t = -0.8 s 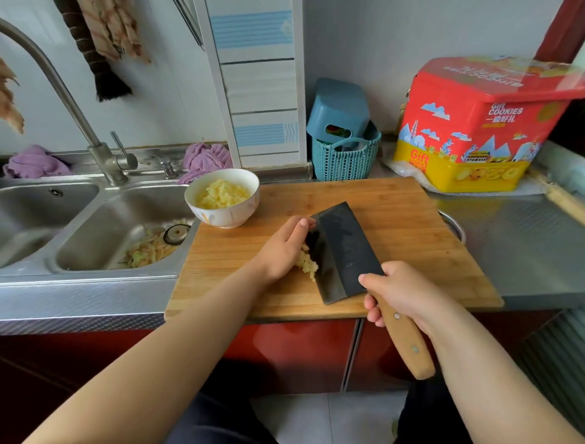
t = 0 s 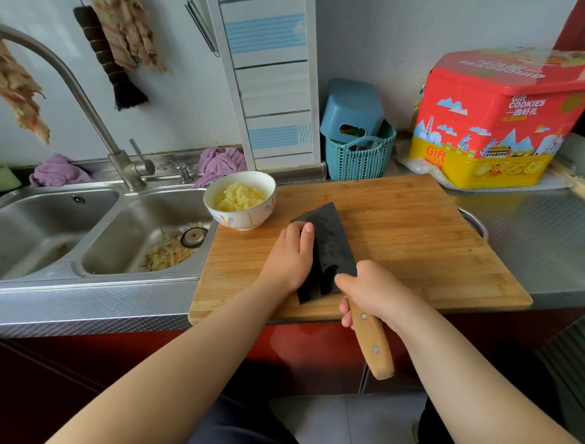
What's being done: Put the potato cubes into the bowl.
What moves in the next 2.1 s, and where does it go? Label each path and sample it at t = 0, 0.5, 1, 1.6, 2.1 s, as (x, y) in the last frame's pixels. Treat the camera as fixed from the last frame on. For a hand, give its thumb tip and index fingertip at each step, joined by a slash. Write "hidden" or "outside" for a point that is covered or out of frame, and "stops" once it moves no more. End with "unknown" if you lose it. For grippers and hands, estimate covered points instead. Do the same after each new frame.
cleaver with wooden handle: (333, 264) (339, 258) (305, 169) (286, 174) (341, 165)
left hand: (308, 222)/(310, 228) (324, 226)/(323, 225) (292, 150)/(289, 145) (234, 166)/(244, 158) (247, 163)/(255, 164)
right hand: (337, 275)/(341, 273) (338, 280)/(339, 274) (304, 191)/(310, 178) (293, 185)/(301, 173) (348, 176)/(352, 166)

